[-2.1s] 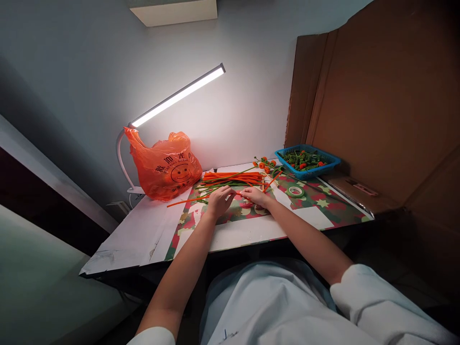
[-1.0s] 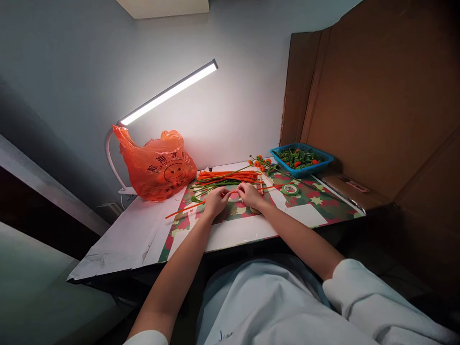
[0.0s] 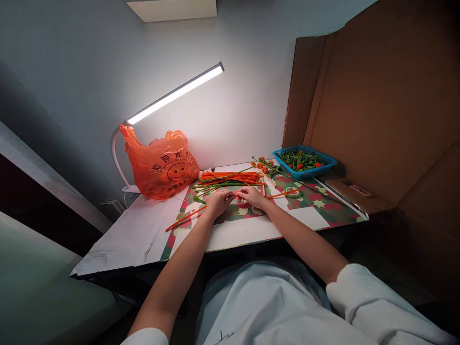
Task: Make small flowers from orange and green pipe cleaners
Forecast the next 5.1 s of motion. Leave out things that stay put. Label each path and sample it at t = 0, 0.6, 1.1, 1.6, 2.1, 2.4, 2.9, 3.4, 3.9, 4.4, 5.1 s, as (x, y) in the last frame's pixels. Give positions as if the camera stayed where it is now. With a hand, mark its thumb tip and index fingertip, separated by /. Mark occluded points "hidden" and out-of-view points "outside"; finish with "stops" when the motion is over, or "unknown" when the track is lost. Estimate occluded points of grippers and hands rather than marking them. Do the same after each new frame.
long orange pipe cleaner: (236, 196) (235, 196) (237, 202) stops
left hand: (235, 196)/(235, 199) (238, 197)/(237, 198) (239, 203)/(235, 204) (240, 205)/(236, 206) (239, 205)/(236, 205) (240, 205)/(236, 206) (240, 206)/(236, 207) (239, 208)/(234, 209) (238, 206)/(232, 208) (234, 203)/(234, 204) (235, 202)/(233, 204)
right hand: (236, 193)/(237, 198) (237, 198)/(239, 201) (239, 204)/(241, 206) (240, 206)/(242, 208) (240, 204)/(241, 208) (239, 206)/(243, 209) (238, 208)/(241, 210) (238, 210)/(242, 212) (237, 206)/(238, 208) (240, 202)/(239, 206) (237, 203)/(238, 204)

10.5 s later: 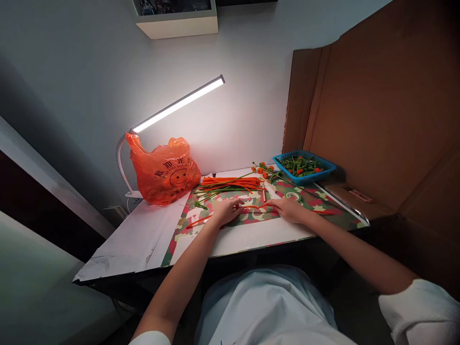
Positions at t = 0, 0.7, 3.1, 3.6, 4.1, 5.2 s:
long orange pipe cleaner: (253, 207) (251, 206) hidden (332, 115) (297, 203) (302, 209)
thin wooden stick: (264, 193) (264, 193) (264, 191) (264, 188) (236, 189) (245, 183)
left hand: (242, 208)/(243, 205) (247, 207)/(248, 212) (267, 198)/(262, 198) (265, 197)/(259, 197) (243, 191)/(243, 195) (234, 194)/(234, 195)
right hand: (274, 207)/(265, 205) (257, 207)/(257, 209) unknown

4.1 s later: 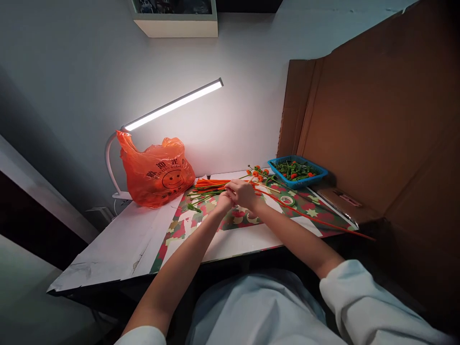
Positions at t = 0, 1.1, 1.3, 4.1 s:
long orange pipe cleaner: (291, 207) (295, 213) (296, 214) (293, 225)
thin wooden stick: (231, 193) (241, 187) (241, 187) (247, 194)
left hand: (238, 195)/(238, 199) (229, 198)/(229, 198) (227, 194)/(229, 197) (231, 199)/(226, 200)
right hand: (226, 189)/(225, 191) (224, 195)/(228, 197) (224, 196)/(227, 198) (232, 195)/(236, 201)

